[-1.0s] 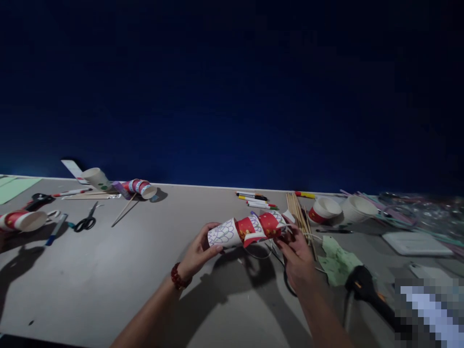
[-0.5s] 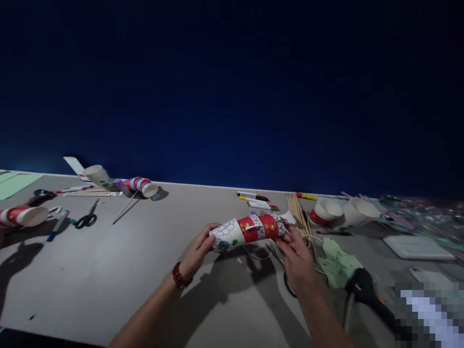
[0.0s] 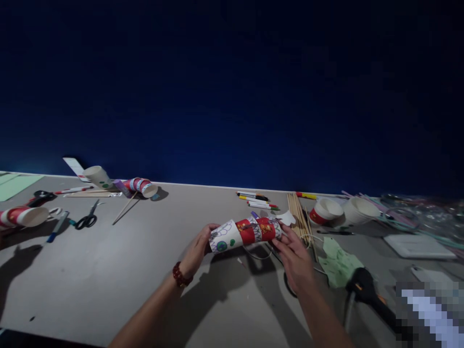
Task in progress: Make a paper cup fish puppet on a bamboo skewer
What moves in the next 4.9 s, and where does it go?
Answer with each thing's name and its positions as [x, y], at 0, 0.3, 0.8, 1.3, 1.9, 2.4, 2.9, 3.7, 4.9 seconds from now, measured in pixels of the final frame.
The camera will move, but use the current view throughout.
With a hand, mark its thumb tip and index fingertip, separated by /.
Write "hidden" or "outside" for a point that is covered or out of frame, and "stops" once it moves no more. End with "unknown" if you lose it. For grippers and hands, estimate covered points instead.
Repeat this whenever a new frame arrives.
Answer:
red and white paper cup fish: [245, 233] [243, 231] [241, 229] [236, 231] [227, 233] [227, 245] [224, 236] [231, 238] [213, 232]
left hand: [211, 227]/[220, 229] [207, 224]/[219, 226] [221, 239]/[211, 217] [226, 244]/[223, 232] unknown
right hand: [273, 238]/[279, 223] [270, 243]/[276, 230] [268, 241]/[272, 234] [262, 244]/[264, 237] [254, 250]/[254, 240] [257, 261]/[260, 253] unknown

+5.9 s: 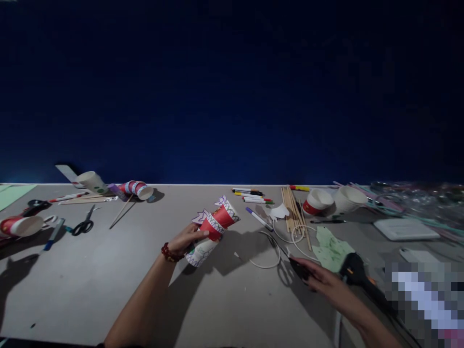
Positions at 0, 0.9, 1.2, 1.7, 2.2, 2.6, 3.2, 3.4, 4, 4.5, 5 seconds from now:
red and white paper cup fish: [212, 231] [202, 233] [204, 230] stops
black-handled scissors: [289, 258] [278, 258] [275, 259] [265, 245] stops
red and white paper cup scrap: [280, 211] [280, 211] [280, 211] [276, 209] [244, 241] [242, 258] [245, 256] [246, 255] [246, 256] stops
left hand: [209, 232]/[217, 230] [203, 237]/[205, 221] [203, 235]/[205, 217] [198, 222]/[198, 208] [241, 246]/[239, 249] [227, 260]/[234, 254] [224, 241]/[225, 232] [227, 244]/[226, 232] [232, 248]/[229, 238] [231, 248]/[225, 242] [230, 257]/[230, 255]
right hand: [303, 275]/[291, 260] [296, 278]/[278, 259] [287, 257]/[279, 244] [290, 215]/[283, 209] [269, 243]/[253, 235] [252, 267]/[245, 251] [254, 260]/[253, 251] [256, 259]/[254, 250] [254, 260]/[253, 253] [254, 259]/[253, 252] [261, 264]/[259, 257]

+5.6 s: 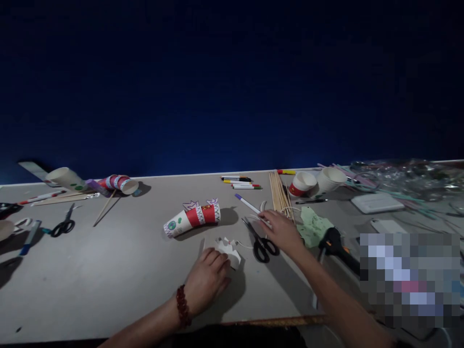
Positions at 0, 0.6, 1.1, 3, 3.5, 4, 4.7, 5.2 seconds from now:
black-handled scissors: [259, 241] [259, 241] [259, 241] [259, 241] [259, 241] [262, 236] [268, 228] [268, 228]
white marker with purple end: [250, 206] [251, 202] [250, 238] hidden [288, 230] [254, 250] [251, 250] [250, 250]
purple marker cap: [238, 196] [244, 192] hidden [233, 274] [230, 273] stops
left hand: [231, 280]/[232, 264] [227, 274]/[233, 265] [231, 245]/[229, 245] [229, 277]/[233, 275] [232, 280]/[232, 275] [232, 283]/[231, 276] stops
right hand: [259, 219]/[257, 218] [253, 207]/[252, 207] [237, 237]/[240, 240] unknown

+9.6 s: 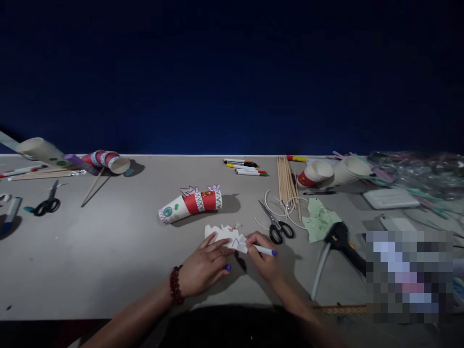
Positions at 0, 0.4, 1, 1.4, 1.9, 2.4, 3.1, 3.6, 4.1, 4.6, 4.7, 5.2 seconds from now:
white marker with purple end: [261, 249] [262, 249] [266, 248] [266, 248] [267, 250] [266, 252] [270, 250] [259, 255] [254, 252] [254, 249] [254, 249] [258, 247]
right hand: [249, 242]/[249, 249] [251, 243]/[251, 251] [256, 241]/[254, 249] [256, 242]/[256, 249] [257, 243]/[256, 251] [257, 246]/[258, 255] [259, 244]/[258, 254] [249, 248]/[246, 251] [244, 248]/[242, 251] [245, 243]/[244, 247] stops

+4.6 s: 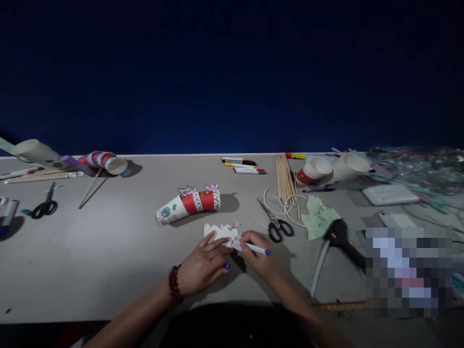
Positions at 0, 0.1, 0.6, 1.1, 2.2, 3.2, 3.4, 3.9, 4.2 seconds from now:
white marker with purple end: [253, 247] [253, 248] [257, 246] [257, 246] [256, 247] [260, 249] stops
right hand: [244, 242]/[242, 246] [244, 241]/[243, 245] [246, 240]/[244, 244] [246, 240]/[244, 245] [246, 243]/[245, 249] [250, 243]/[250, 251] [252, 242]/[251, 250] [253, 242]/[252, 251] [253, 244]/[253, 254]

